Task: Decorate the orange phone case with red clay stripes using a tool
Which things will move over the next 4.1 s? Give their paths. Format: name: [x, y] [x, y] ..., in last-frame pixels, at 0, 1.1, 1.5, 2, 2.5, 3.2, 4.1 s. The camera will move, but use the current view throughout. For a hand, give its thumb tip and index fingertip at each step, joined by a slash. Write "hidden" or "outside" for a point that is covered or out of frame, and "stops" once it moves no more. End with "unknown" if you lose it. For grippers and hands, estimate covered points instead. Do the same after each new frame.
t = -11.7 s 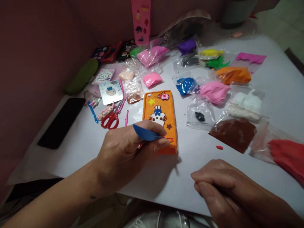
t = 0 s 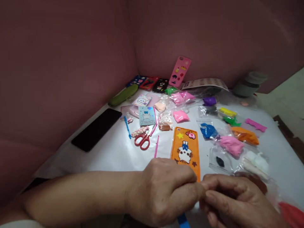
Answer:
blue plastic sculpting knife: [183, 220] [169, 161] [168, 168] [169, 172] [168, 187] [170, 190] [175, 201]
left hand: [200, 203]/[201, 192] [184, 149]/[184, 153] [186, 155]/[185, 161] [185, 157]/[187, 162] [186, 164]/[189, 170] [198, 180]/[189, 166] [192, 177]/[191, 177]
right hand: [194, 191]/[193, 201] [222, 165]/[222, 168] [223, 168]/[219, 172] [220, 164]/[215, 167] [221, 170]/[219, 165] [221, 167]/[215, 166] [213, 176]/[206, 181]

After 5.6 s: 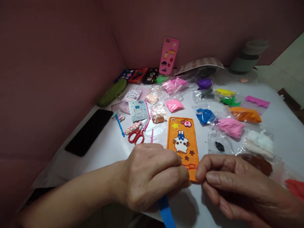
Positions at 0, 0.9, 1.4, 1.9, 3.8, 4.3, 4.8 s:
blue plastic sculpting knife: [165, 211] [163, 217] [164, 212] [166, 211] [171, 216] [175, 217] [179, 218]
left hand: [183, 181]/[186, 179] [197, 215]/[191, 182] [176, 186]/[193, 177] [179, 182]/[191, 173] [178, 181]/[193, 175] unknown
right hand: [197, 174]/[197, 182] [194, 174]/[189, 179] [211, 158]/[207, 157] [203, 160]/[199, 162] [190, 176]/[194, 190] [190, 170]/[195, 191] [193, 173]/[190, 186]

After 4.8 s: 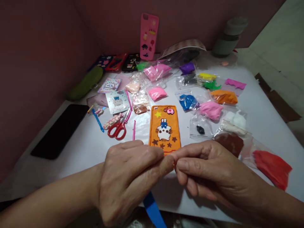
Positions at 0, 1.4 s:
blue plastic sculpting knife: [152, 208] [143, 193]
left hand: [159, 170]/[174, 163] [159, 159]/[162, 152]
right hand: [170, 161]/[169, 173] [185, 143]/[181, 140]

